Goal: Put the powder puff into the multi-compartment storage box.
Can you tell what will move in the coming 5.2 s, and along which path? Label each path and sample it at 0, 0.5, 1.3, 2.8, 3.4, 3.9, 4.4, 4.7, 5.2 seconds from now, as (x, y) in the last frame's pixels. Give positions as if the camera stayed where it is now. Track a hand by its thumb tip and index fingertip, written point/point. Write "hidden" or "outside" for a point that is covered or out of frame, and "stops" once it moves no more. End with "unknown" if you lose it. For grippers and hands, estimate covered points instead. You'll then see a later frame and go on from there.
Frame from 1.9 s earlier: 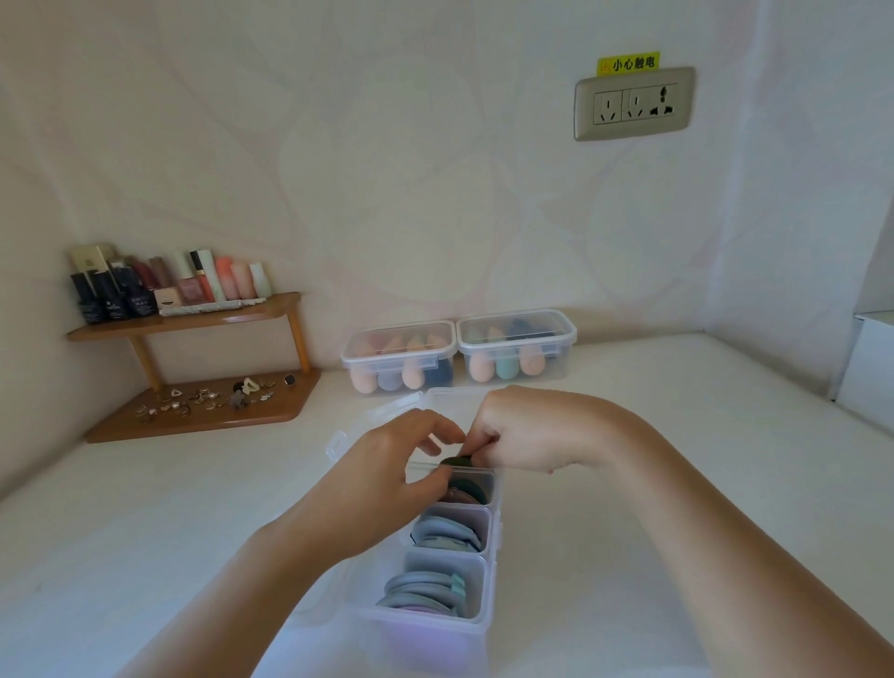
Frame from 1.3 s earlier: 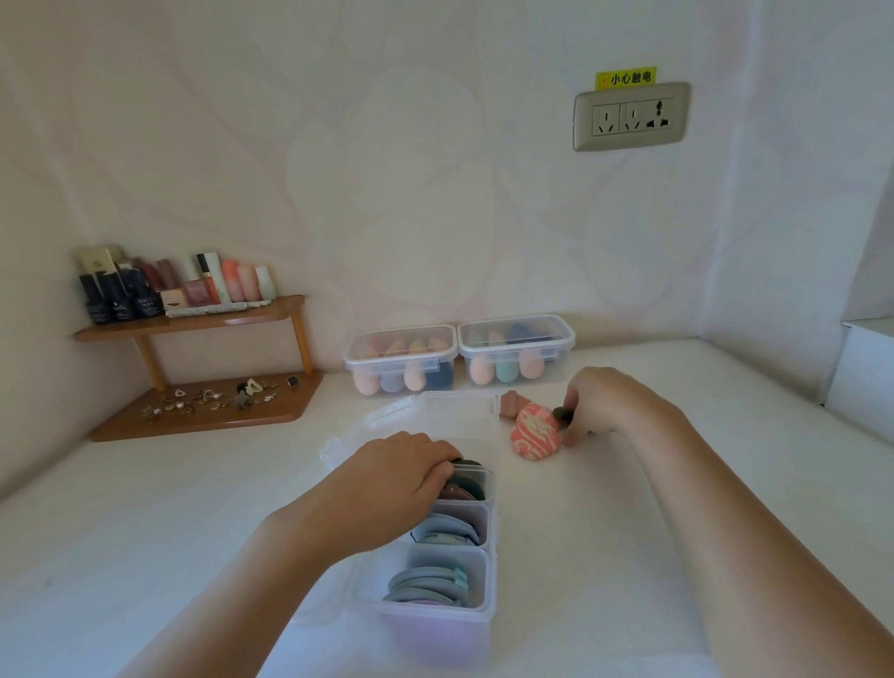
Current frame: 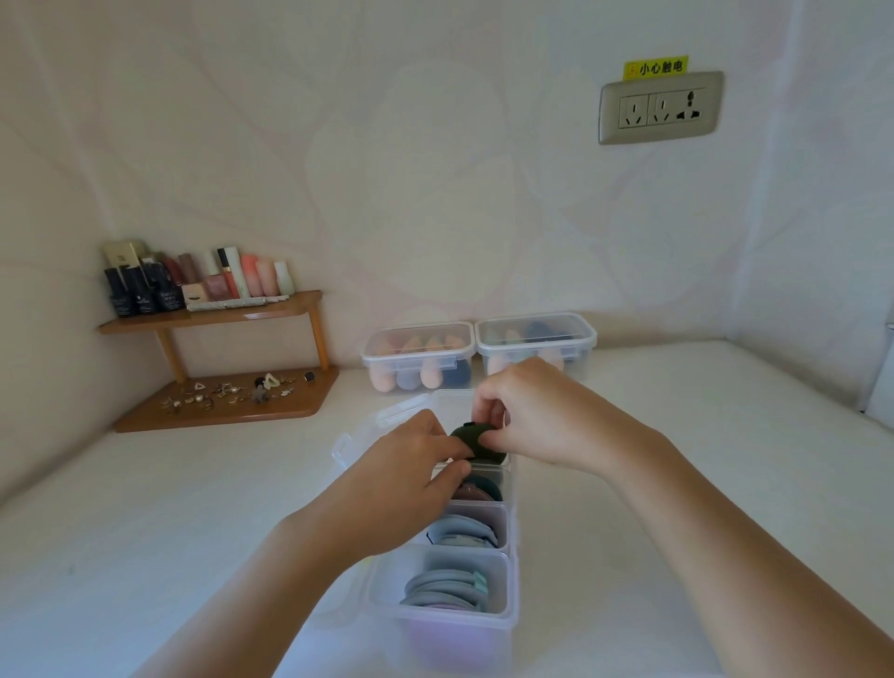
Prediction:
dark green powder puff: (478, 442) (478, 450) (465, 459) (461, 491) stops
pink and white marbled powder puff: (556, 447) (556, 447) (556, 447) (468, 399) (457, 412) (457, 420) (440, 462) (452, 468) (470, 480)
left hand: (471, 445)/(485, 443) (476, 448)/(485, 436) (474, 452)/(496, 442) (468, 465)/(452, 452) (468, 468)/(438, 423) (470, 464)/(434, 410) (474, 470)/(455, 415) (472, 461)/(476, 459) (464, 458)/(477, 456)
right hand: (478, 434)/(472, 430) (479, 444)/(503, 463) (479, 460)/(506, 466) (459, 389)/(464, 382) (458, 409)/(452, 398) (454, 413)/(441, 389) (429, 453)/(432, 448) (499, 365)/(506, 378) (549, 419)/(567, 426)

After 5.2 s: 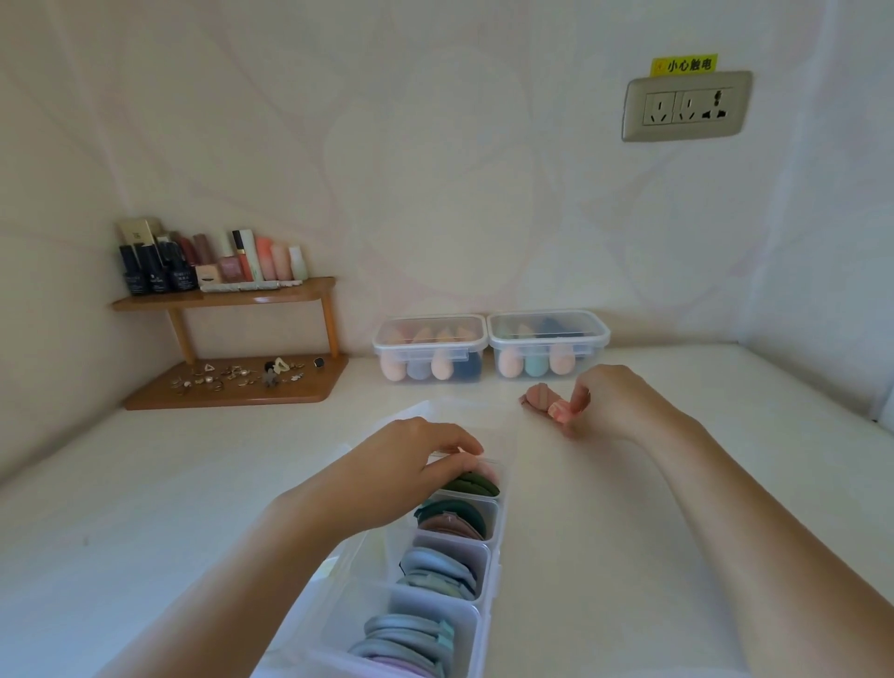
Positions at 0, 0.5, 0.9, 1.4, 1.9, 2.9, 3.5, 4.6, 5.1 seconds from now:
pink and white marbled powder puff: (564, 414) (506, 366) (481, 420) (480, 460) (483, 455) (491, 461) stops
dusty pink triangular powder puff: (541, 397) (541, 397) (541, 397) (541, 397) (541, 397) (514, 342) (473, 424) (479, 438) (477, 447)
left hand: (479, 448)/(492, 447) (481, 451)/(484, 457) (480, 455)/(484, 453) (489, 462)/(480, 454) (493, 456)/(481, 448) (496, 457)/(492, 450) (492, 456)/(495, 450) (499, 461)/(499, 449) (492, 457)/(480, 433)
right hand: (561, 414)/(579, 423) (514, 354)/(519, 355) (461, 412)/(478, 411) (467, 449)/(461, 451) (547, 360)/(540, 371) (533, 349)/(529, 332) (478, 436)/(453, 417) (463, 432)/(470, 427) (477, 440)/(475, 450)

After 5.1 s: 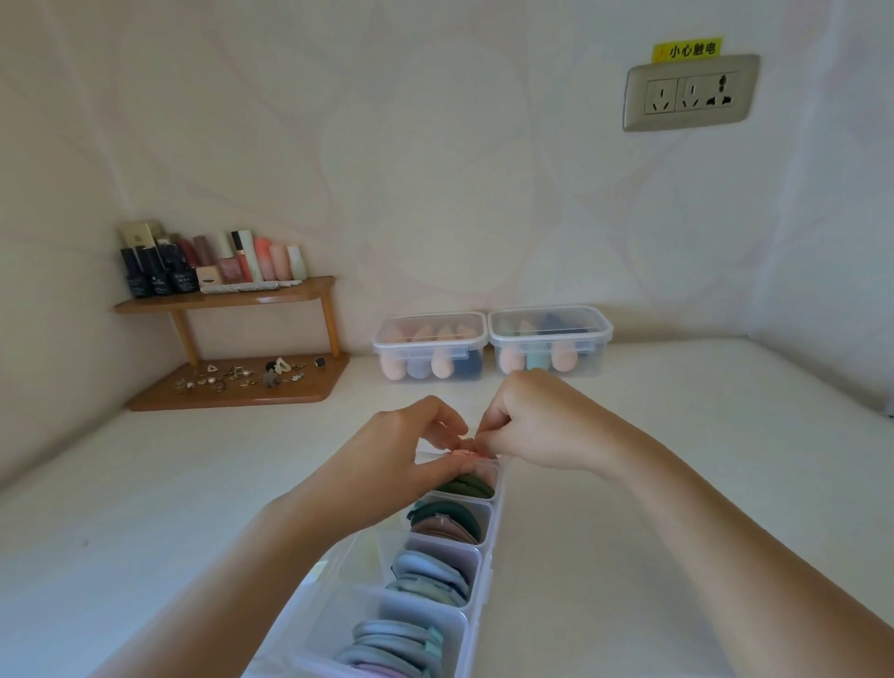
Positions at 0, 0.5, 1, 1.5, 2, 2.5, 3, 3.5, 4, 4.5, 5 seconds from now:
dusty pink triangular powder puff: (543, 403) (543, 403) (542, 390) (484, 383) (486, 448) (493, 441) (484, 427) (457, 410) (481, 399) (483, 397) (481, 426)
left hand: (486, 457)/(475, 433) (480, 447)/(497, 447) (480, 449)/(494, 455) (480, 448)/(495, 445) (481, 450)/(493, 440) (483, 450)/(495, 444) (482, 451)/(494, 443) (486, 450)/(498, 441) (483, 452)/(493, 447) stops
right hand: (472, 440)/(471, 450) (558, 361)/(565, 381) (536, 382)/(552, 398) (506, 378)/(493, 335) (473, 401)/(472, 393) (478, 433)/(487, 450) (473, 433)/(472, 443) (467, 412)/(467, 420) (484, 389)/(445, 351) (471, 396)/(457, 368) (465, 431)/(462, 437)

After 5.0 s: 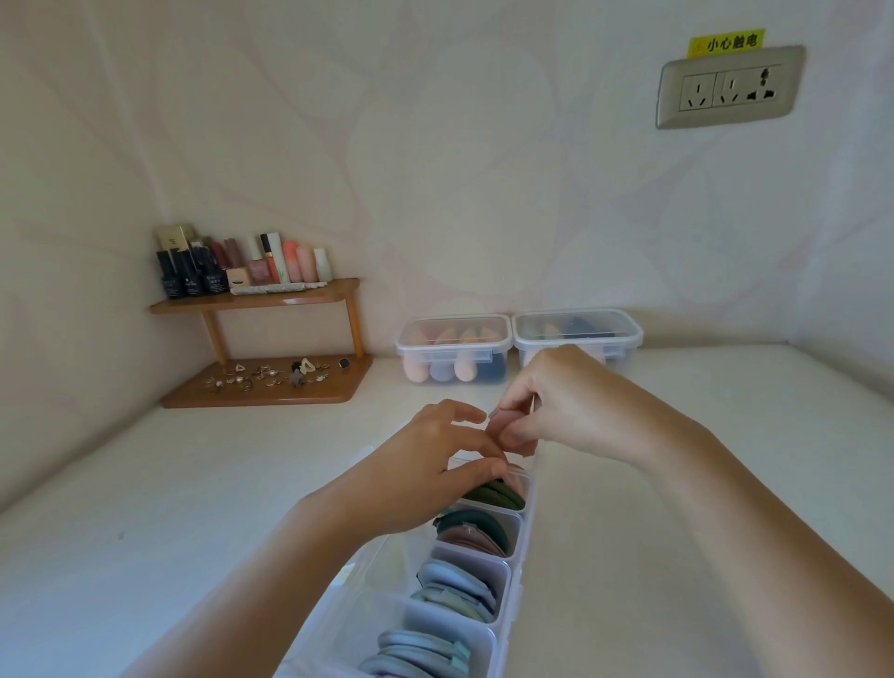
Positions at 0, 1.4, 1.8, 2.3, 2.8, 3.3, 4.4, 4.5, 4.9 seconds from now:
clear multi-compartment storage box with yellow handle: (455, 572) (455, 572) (466, 554) (452, 499) (451, 466) (445, 468) (585, 473) (665, 467) (797, 404)
dusty pink triangular powder puff: (511, 433) (519, 461) (519, 461) (519, 461) hidden hidden hidden hidden hidden
left hand: (508, 462)/(519, 460) (471, 435)/(484, 423) (315, 447)/(293, 495) (318, 368)/(319, 367) (413, 413)/(409, 361) (431, 480)/(402, 392) (581, 491)/(560, 392) (637, 491)/(607, 375) (498, 419)/(454, 384)
right hand: (491, 437)/(488, 442) (497, 415)/(503, 412) (518, 412)/(519, 422) (548, 387)/(554, 409) (573, 387)/(551, 403) (505, 438)/(476, 396) (584, 495)/(574, 423) (609, 499)/(584, 408) (740, 420)/(721, 361)

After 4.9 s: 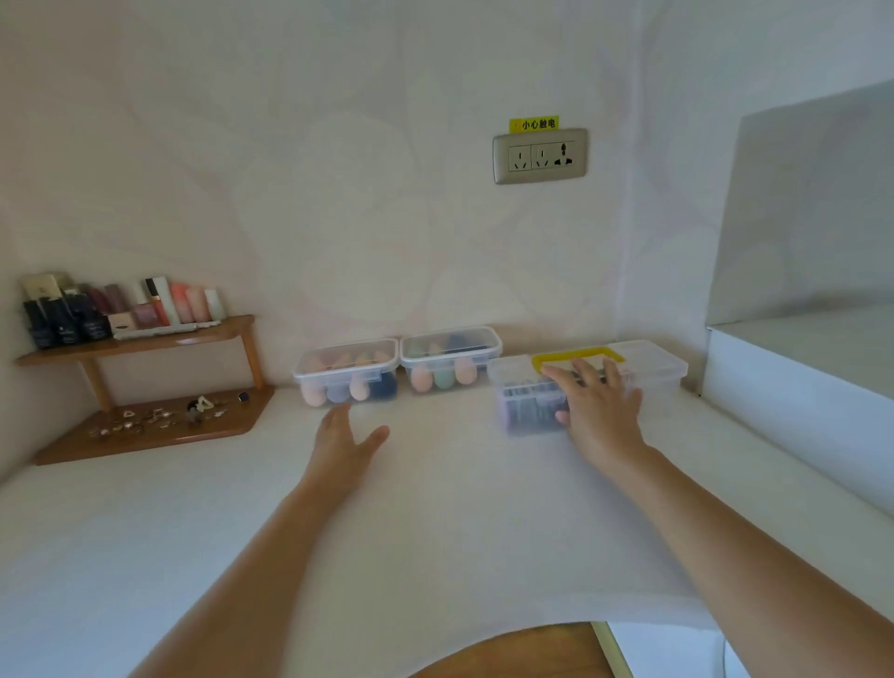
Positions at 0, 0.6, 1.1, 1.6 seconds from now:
clear multi-compartment storage box with yellow handle: (584, 387) (579, 345) (567, 338) (565, 338)
left hand: (383, 428)/(346, 403) (354, 394)/(318, 391) (348, 406)/(321, 396) (349, 409)/(313, 389)
right hand: (561, 404)/(546, 362) (571, 369)/(556, 327) (567, 356)/(553, 315) (511, 382)/(491, 379)

